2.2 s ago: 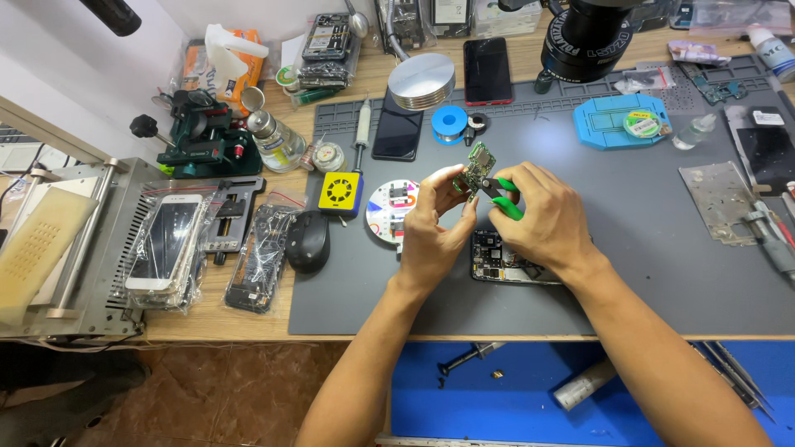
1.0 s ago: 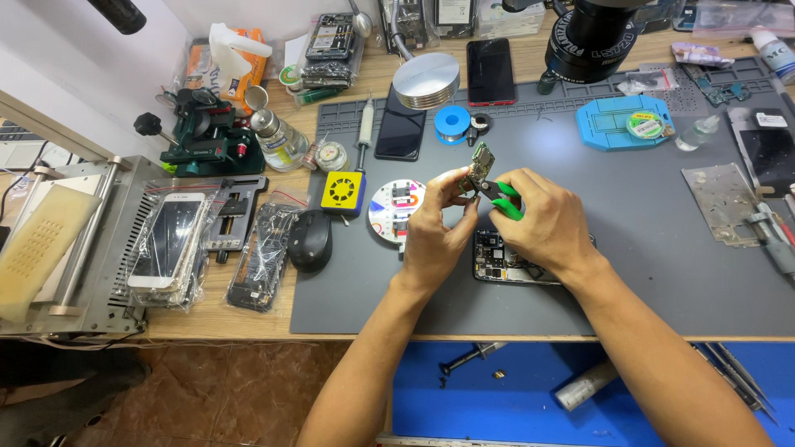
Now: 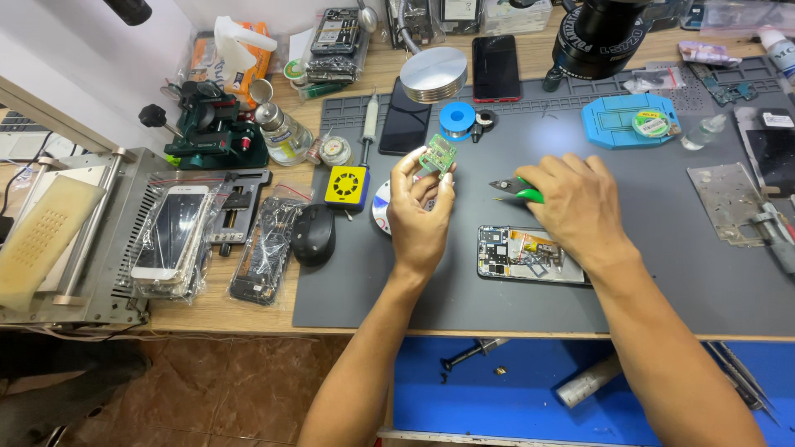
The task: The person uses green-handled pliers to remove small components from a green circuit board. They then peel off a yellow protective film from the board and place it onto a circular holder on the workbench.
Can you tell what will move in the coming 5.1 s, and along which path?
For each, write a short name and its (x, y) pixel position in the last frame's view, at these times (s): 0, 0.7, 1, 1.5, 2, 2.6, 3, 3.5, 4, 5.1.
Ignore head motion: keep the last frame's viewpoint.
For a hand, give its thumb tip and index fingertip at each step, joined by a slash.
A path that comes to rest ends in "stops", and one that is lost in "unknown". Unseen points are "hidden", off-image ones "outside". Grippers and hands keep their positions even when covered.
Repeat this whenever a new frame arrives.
green circuit board: (437, 156) (450, 187) (450, 188) (450, 189) (449, 189) (454, 183) (488, 189) (492, 188) (492, 184) (474, 178)
green-handled pliers: (522, 190) (531, 178) (530, 180) (530, 180) (531, 181) (537, 182) (577, 175) stops
left hand: (449, 181)/(425, 151) (434, 173)/(454, 159) (443, 178)/(459, 168) (446, 180)/(459, 173) (446, 181)/(456, 173) (453, 186)/(463, 168) (487, 195)/(486, 180) (492, 200)/(486, 192) (494, 198)/(488, 197) (480, 182)/(474, 169)
right hand: (529, 200)/(524, 180) (525, 187)/(525, 162) (526, 187)/(525, 164) (523, 190)/(525, 167) (525, 191)/(527, 166) (512, 185)/(538, 158) (500, 193)/(497, 183) (496, 193)/(499, 188) (491, 188)/(491, 183) (513, 171)/(516, 138)

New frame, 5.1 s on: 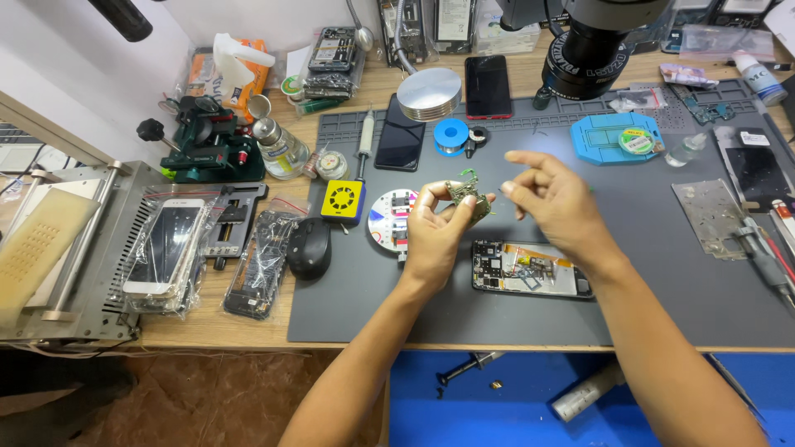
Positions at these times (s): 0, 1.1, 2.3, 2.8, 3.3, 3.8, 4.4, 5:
green circuit board: (468, 195) (465, 154) (467, 158) (475, 162) (481, 164) stops
green-handled pliers: (567, 193) (567, 193) (552, 197) (512, 181) (512, 188) (509, 190) (512, 191) (514, 194)
left hand: (474, 198)/(468, 186) (460, 174)/(459, 141) (446, 168)/(465, 145) (456, 174)/(471, 152) (460, 177)/(477, 152) (461, 176)/(478, 150) (465, 176)/(482, 152) (468, 178)/(482, 153)
right hand: (506, 188)/(508, 157) (534, 220)/(537, 205) (536, 202)/(540, 179) (509, 189)/(496, 163) (504, 191)/(504, 172) (500, 191)/(505, 176) (503, 192)/(507, 180) (505, 196)/(507, 188)

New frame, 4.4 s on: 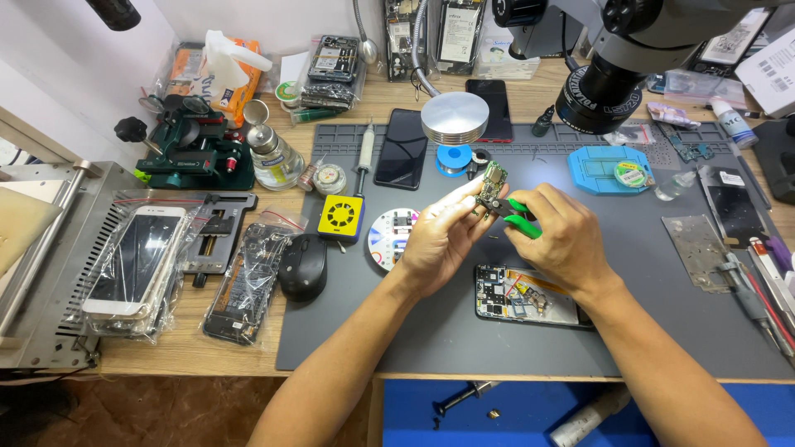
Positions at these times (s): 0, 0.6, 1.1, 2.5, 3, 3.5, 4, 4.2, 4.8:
green circuit board: (491, 186) (491, 189) (492, 192) (487, 185) (487, 188) (488, 191) (488, 190) (486, 189) (466, 179)
green-handled pliers: (517, 215) (519, 217) (520, 219) (516, 216) (517, 219) (518, 220) (517, 220) (517, 221) (531, 236)
left hand: (475, 198)/(491, 174) (478, 200)/(491, 176) (476, 202)/(489, 178) (469, 197)/(485, 172) (473, 199)/(487, 173) (473, 203)/(488, 177) (473, 202)/(486, 180) (474, 201)/(484, 178) (440, 185)/(460, 172)
right hand: (507, 215)/(514, 204) (509, 219)/(512, 211) (508, 220)/(512, 212) (513, 212)/(512, 203) (504, 225)/(510, 209) (505, 225)/(511, 211) (506, 223)/(514, 212) (508, 223)/(514, 209) (517, 251)/(513, 230)

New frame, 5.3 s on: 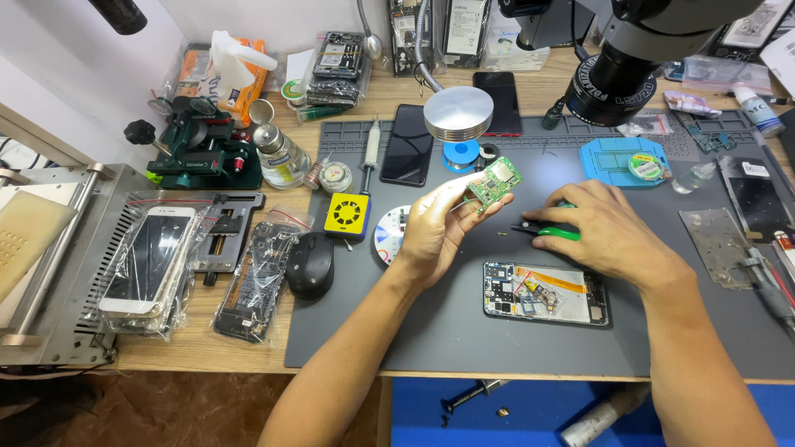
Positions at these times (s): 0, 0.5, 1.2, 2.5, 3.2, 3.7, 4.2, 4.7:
green circuit board: (494, 183) (514, 199) (508, 206) (509, 198) (507, 198) (508, 194) (505, 199) (492, 197)
left hand: (463, 185)/(489, 175) (492, 203)/(499, 192) (492, 213)/(496, 204) (490, 201)/(497, 188) (480, 193)/(489, 178) (465, 182)/(472, 171) (475, 192)/(479, 177) (463, 187)/(472, 174)
right hand: (537, 243)/(526, 222) (531, 200)/(527, 207) (525, 206)/(523, 213) (535, 195)/(524, 219) (521, 219)/(526, 175) (528, 212)/(534, 171) (522, 222)/(534, 178) (511, 219)/(516, 179)

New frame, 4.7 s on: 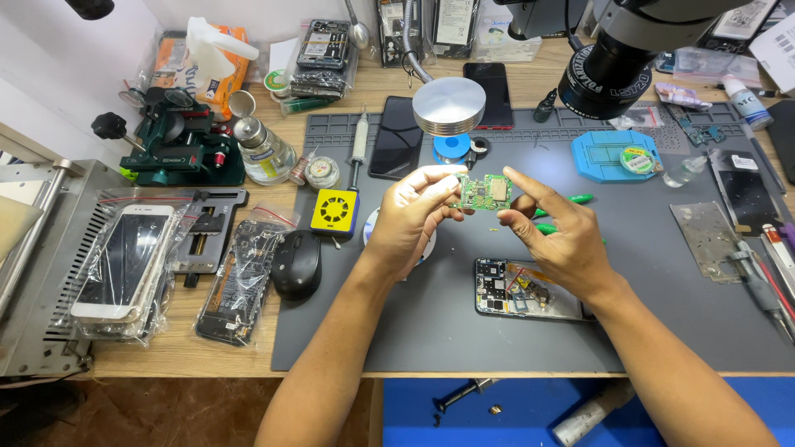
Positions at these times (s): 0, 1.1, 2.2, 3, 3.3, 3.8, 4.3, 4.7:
green circuit board: (483, 191) (494, 208) (472, 295) (467, 323) (439, 299) (430, 292) (424, 275) (412, 265)
blue-lined drawer: (538, 415) (538, 415) (538, 415) (563, 383) (578, 409) (574, 416) stops
grey cylindrical tool: (593, 412) (593, 412) (644, 427) outside stops
left hand: (454, 181)/(463, 167) (479, 206)/(484, 200) (477, 308)/(465, 257) (477, 339)/(466, 286) (453, 311)/(438, 267) (445, 312)/(420, 264) (441, 298)/(410, 248) (423, 289)/(391, 239)
right hand: (503, 214)/(508, 173) (755, 294)/outside (600, 429)/(601, 403) outside outside (507, 234)/(512, 231) (488, 223)/(494, 222) (485, 227)/(501, 227)

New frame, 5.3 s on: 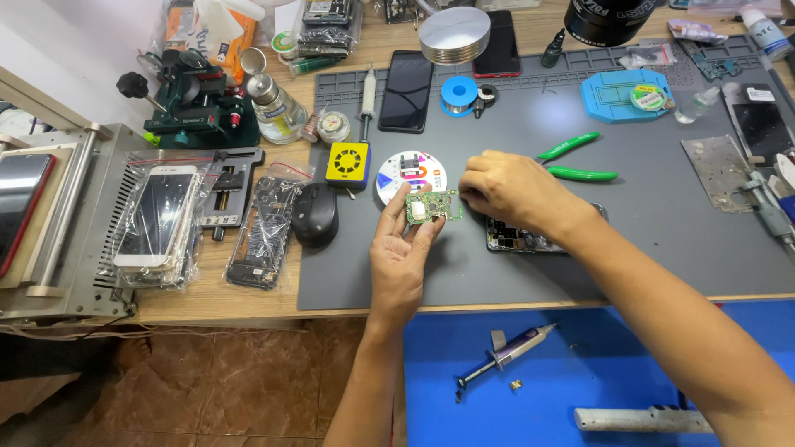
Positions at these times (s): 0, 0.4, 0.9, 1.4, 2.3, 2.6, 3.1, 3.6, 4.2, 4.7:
green circuit board: (431, 206) (429, 206) (437, 210) (475, 187) (458, 119) (458, 120) (470, 130) (462, 118) (460, 124) (461, 126)
left hand: (430, 223)/(407, 183) (429, 225)/(405, 185) (434, 229)/(419, 188) (464, 210)/(458, 169) (452, 155)/(439, 109) (450, 154)/(439, 115) (446, 133)/(454, 145) (431, 121)/(445, 144) stops
right hand: (467, 198)/(475, 193) (505, 265)/(517, 261) (581, 396)/(564, 390) (554, 256)/(547, 210) (482, 133)/(482, 92) (484, 135)/(483, 91) (500, 108)/(494, 131) (486, 136)/(487, 92) (483, 132)/(478, 112) (483, 131)/(476, 122)

